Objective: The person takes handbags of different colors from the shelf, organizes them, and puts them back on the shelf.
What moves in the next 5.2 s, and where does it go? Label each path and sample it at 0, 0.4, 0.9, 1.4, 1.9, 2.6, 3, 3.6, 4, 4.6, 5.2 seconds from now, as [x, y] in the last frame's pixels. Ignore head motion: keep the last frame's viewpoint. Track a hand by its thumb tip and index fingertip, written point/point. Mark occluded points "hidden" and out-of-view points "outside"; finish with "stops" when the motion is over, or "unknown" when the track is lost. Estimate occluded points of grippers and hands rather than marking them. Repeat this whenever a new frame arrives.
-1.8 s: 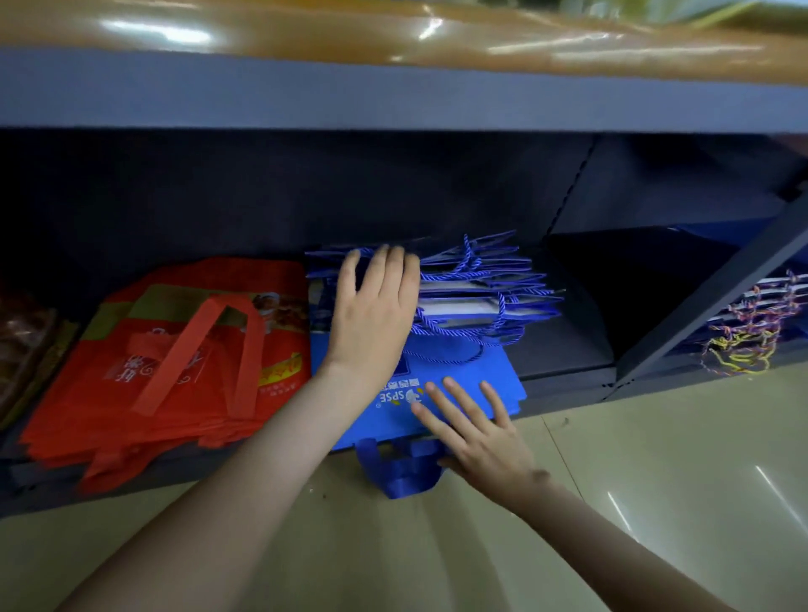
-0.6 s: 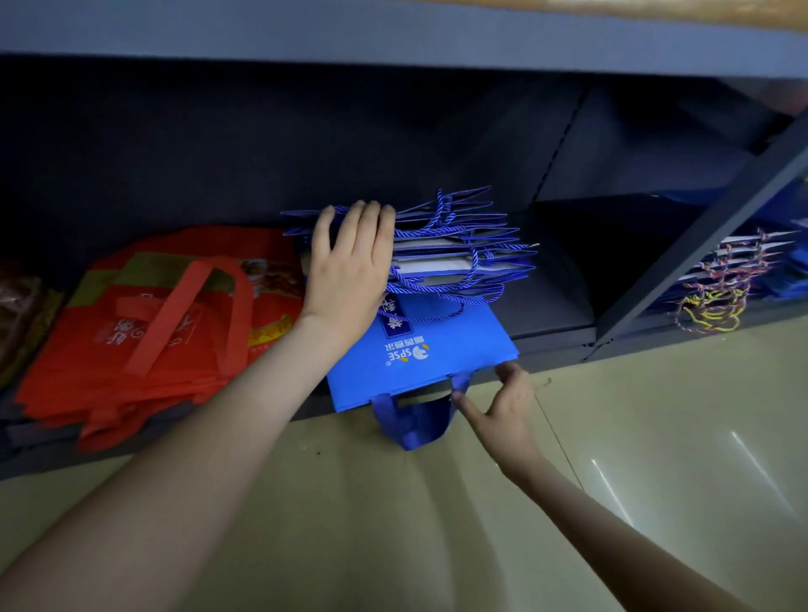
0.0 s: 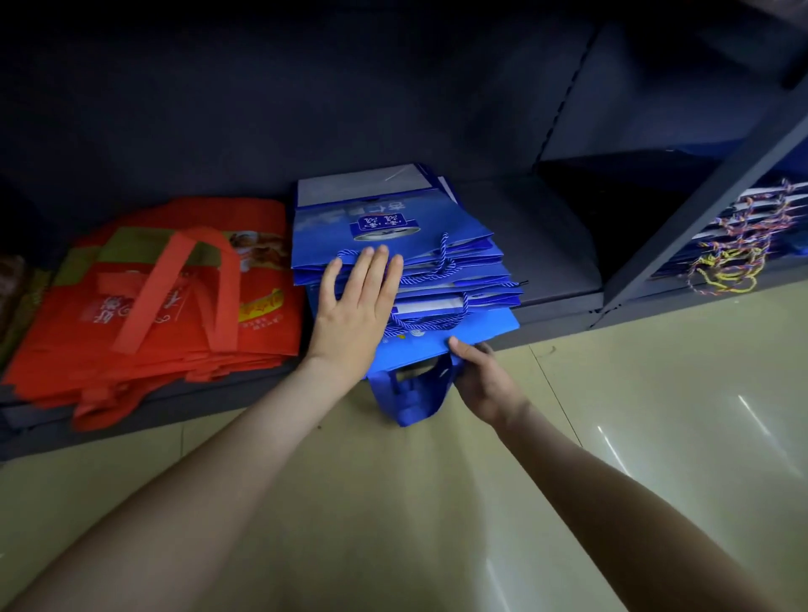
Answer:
stack of blue paper gift bags with rope handles: [398, 246] [398, 244] [399, 249] [397, 240] [397, 121] [404, 166] [403, 182] [408, 224] [406, 220] [389, 170] [390, 145]
blue fabric tote bag: [436, 334] [428, 336] [438, 336] [435, 330] [432, 201] [434, 245] [433, 262] [435, 297] [441, 294] [443, 241] [443, 219]
stack of blue fabric tote bags: hidden hidden hidden hidden [386, 307] [386, 307] [386, 307] [386, 307] [386, 307] [386, 307] [414, 302]
left hand: [369, 306]/[388, 254] [364, 311]/[391, 241] [364, 346]/[391, 332] [366, 347]/[403, 320] [360, 187]/[387, 181] [364, 234]/[400, 224] [361, 249]/[405, 233] [384, 316]/[386, 285] [363, 282]/[380, 276] [411, 294]/[437, 236] [393, 243]/[445, 216]
right hand: [441, 340]/[443, 333] [442, 344]/[431, 351] [471, 350]/[457, 355] [471, 325]/[475, 343] [458, 288]/[445, 294] [501, 260]/[530, 210] [352, 345]/[346, 305] [436, 332]/[426, 313] [507, 303]/[517, 280] [491, 248]/[498, 226] [475, 294]/[477, 277]

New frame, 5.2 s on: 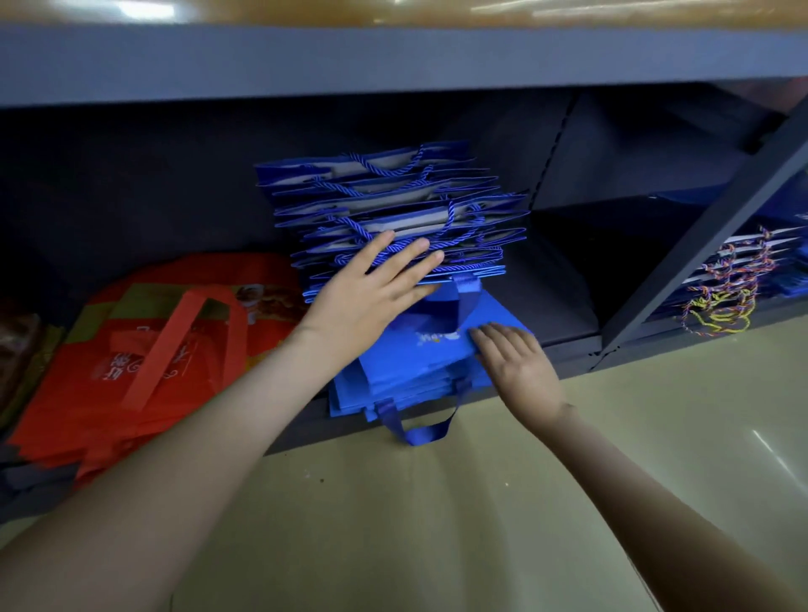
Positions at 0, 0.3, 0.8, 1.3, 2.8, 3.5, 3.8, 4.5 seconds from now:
stack of blue paper gift bags with rope handles: [391, 211] [395, 219] [392, 204] [397, 240] [402, 305] [397, 305] [403, 308] [420, 299]
blue fabric tote bag: [442, 275] [438, 294] [446, 277] [448, 310] [419, 395] [415, 397] [419, 396] hidden
stack of blue fabric tote bags: [417, 360] [411, 367] [411, 367] [420, 373] [417, 406] [412, 404] [419, 391] [419, 391]
left hand: [395, 298]/[444, 273] [437, 354]/[434, 296] [376, 288]/[427, 250] [381, 321]/[455, 310] [414, 420]/[339, 362] [392, 407]/[317, 363] [408, 408]/[329, 343] [366, 309]/[341, 291]
right hand: [476, 344]/[477, 327] [456, 317]/[471, 307] [501, 308]/[536, 268] [449, 388]/[451, 378] [519, 327]/[484, 332] [511, 348]/[486, 342] [525, 337]/[505, 323] [527, 295]/[499, 322]

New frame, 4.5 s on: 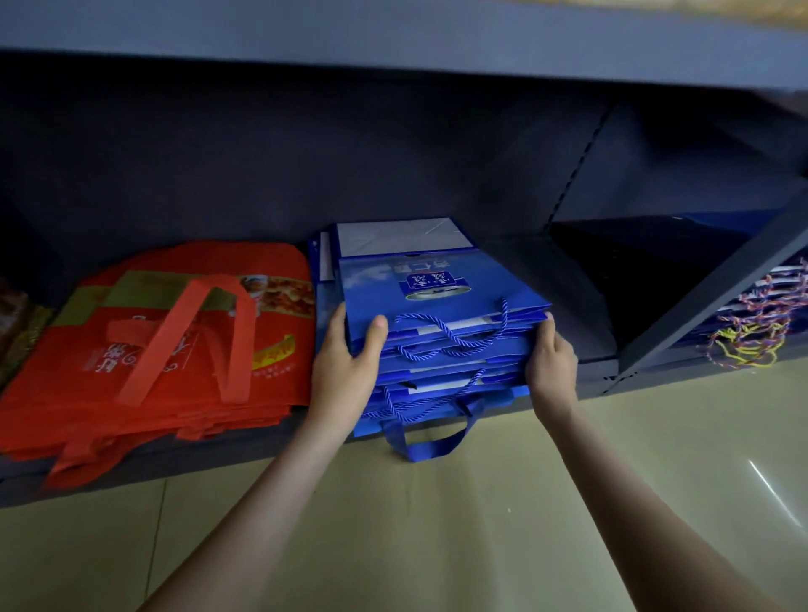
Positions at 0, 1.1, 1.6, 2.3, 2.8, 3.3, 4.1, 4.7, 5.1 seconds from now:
stack of blue paper gift bags with rope handles: [436, 309] [422, 312] [433, 313] [424, 310] [422, 312] [424, 308] [397, 307] [408, 310] [411, 310]
stack of blue fabric tote bags: [436, 413] [436, 413] [436, 413] [436, 413] [436, 413] [436, 413] [436, 413] [376, 407] [364, 400]
left hand: [377, 316]/[351, 294] [323, 321]/[331, 299] [419, 328]/[369, 286] [436, 383]/[385, 315] [417, 397]/[319, 330] [385, 349]/[324, 316] [378, 344]/[345, 319] [390, 417]/[328, 367] [400, 394]/[346, 351]
right hand: [550, 313]/[516, 339] [533, 299]/[510, 296] [559, 311]/[532, 324] [442, 397]/[453, 318] [486, 355]/[531, 282] [525, 320]/[528, 296] [494, 325]/[499, 311] [384, 418]/[375, 318] [389, 393]/[382, 316]

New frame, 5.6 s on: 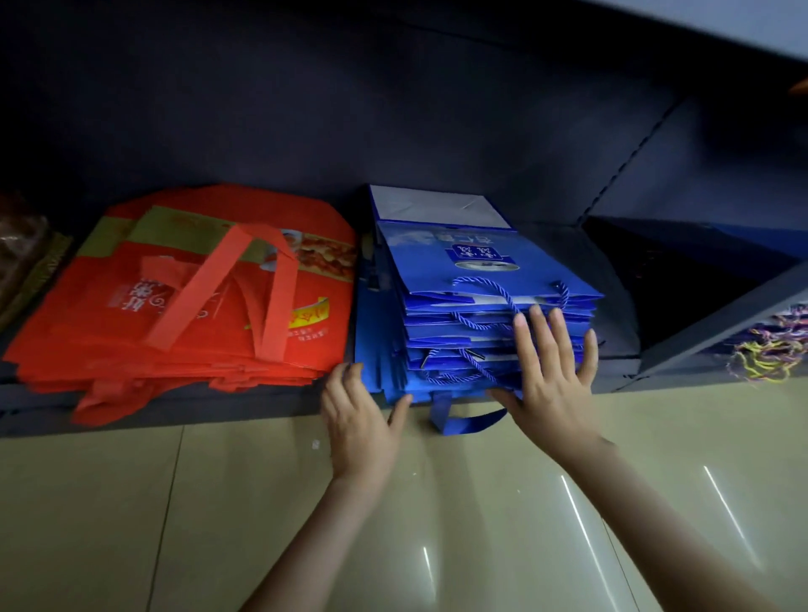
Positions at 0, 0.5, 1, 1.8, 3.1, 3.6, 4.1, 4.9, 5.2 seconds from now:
stack of blue paper gift bags with rope handles: [482, 288] [477, 284] [462, 284] [469, 285] [495, 280] [519, 284] [500, 283] [498, 279] [484, 276]
stack of blue fabric tote bags: [410, 381] [403, 384] [407, 385] [442, 388] [474, 374] [474, 374] [474, 374] [455, 379] [448, 370]
left hand: [409, 398]/[359, 362] [432, 404]/[359, 351] [423, 406]/[367, 355] [434, 345]/[369, 300] [534, 389]/[552, 301] [558, 372]/[569, 304] [520, 362]/[488, 316] [422, 312]/[388, 278] [434, 318]/[389, 291]
right hand: [489, 378]/[527, 307] [465, 389]/[462, 317] [464, 384]/[449, 311] [517, 341]/[575, 273] [570, 307]/[572, 300] [617, 286]/[595, 279] [577, 325]/[575, 294] [428, 359]/[437, 287] [443, 375]/[453, 296]

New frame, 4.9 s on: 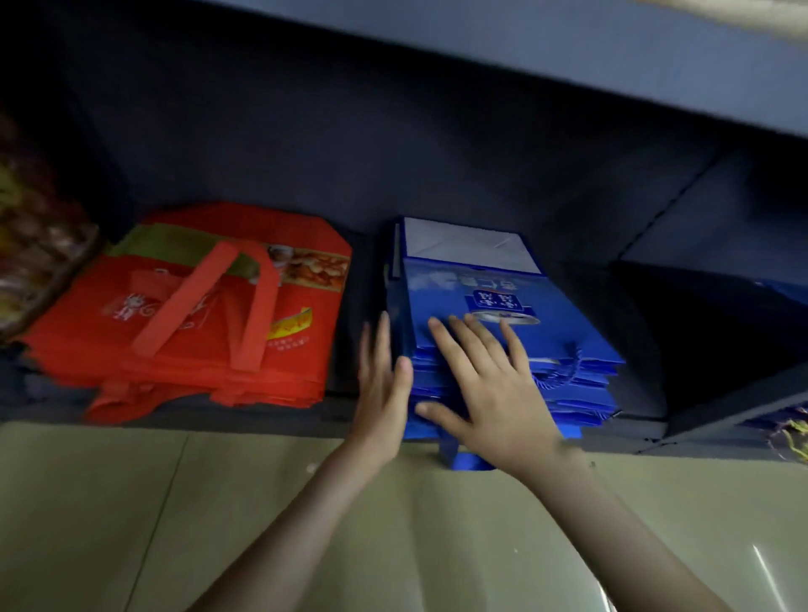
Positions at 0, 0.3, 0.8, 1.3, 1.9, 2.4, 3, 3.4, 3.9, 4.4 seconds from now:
stack of blue paper gift bags with rope handles: [495, 326] [509, 323] [500, 321] [498, 331] [467, 320] [468, 326] [475, 328] [487, 324] [513, 322] [501, 323]
stack of blue fabric tote bags: [436, 427] [433, 415] [450, 415] [427, 407] [427, 407] [427, 407] [427, 407] [427, 407] [427, 410] [452, 425]
left hand: [411, 353]/[387, 312] [427, 358]/[392, 324] [453, 374]/[421, 316] [515, 432]/[513, 341] [509, 407]/[483, 342] [498, 432]/[514, 365] [464, 442]/[508, 380] [456, 411]/[369, 337] [464, 398]/[397, 338] [491, 418]/[412, 310]
right hand: [417, 399]/[437, 325] [434, 416]/[453, 335] [526, 345]/[521, 307] [639, 359]/[586, 366] [515, 406]/[551, 340] [503, 419]/[548, 350] [513, 437]/[559, 345] [444, 412]/[474, 326] [451, 402]/[473, 324] [523, 378]/[558, 308]

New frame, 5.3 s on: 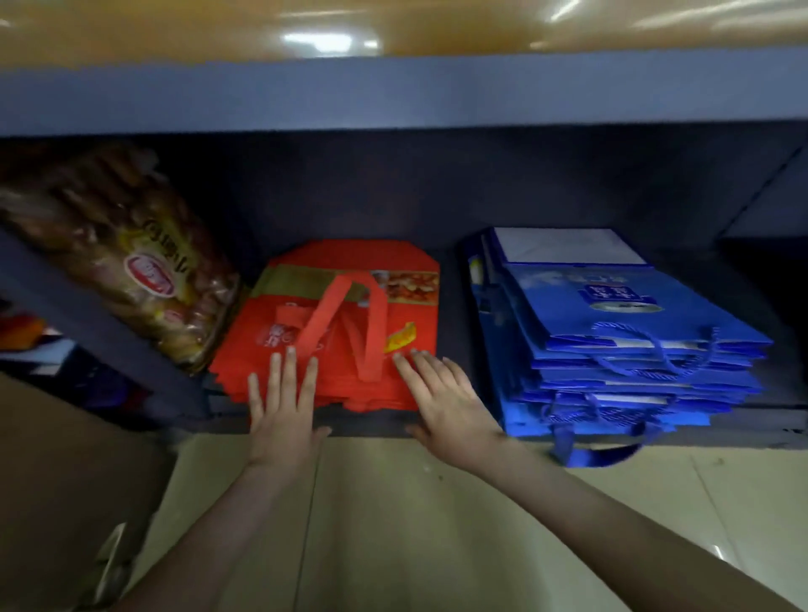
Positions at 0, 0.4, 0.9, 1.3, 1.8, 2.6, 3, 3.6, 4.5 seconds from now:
red fabric tote bag: [338, 318] [341, 320] [338, 320] [350, 314] [334, 319] [334, 302] [335, 313] [343, 262] [337, 271]
left hand: [329, 456]/[308, 359] [312, 384]/[289, 364] [299, 391]/[299, 355] [282, 372]/[296, 355] [254, 365]/[293, 350] [239, 371]/[250, 313] [299, 369]/[311, 333] [271, 336]/[284, 322] [297, 363]/[295, 370]
right hand: [408, 435]/[402, 352] [341, 368]/[357, 329] [372, 317]/[377, 311] [395, 406]/[363, 383] [270, 257]/[283, 261] [397, 359]/[373, 333] [371, 366]/[367, 354] [343, 304]/[445, 256] [368, 369]/[321, 324]

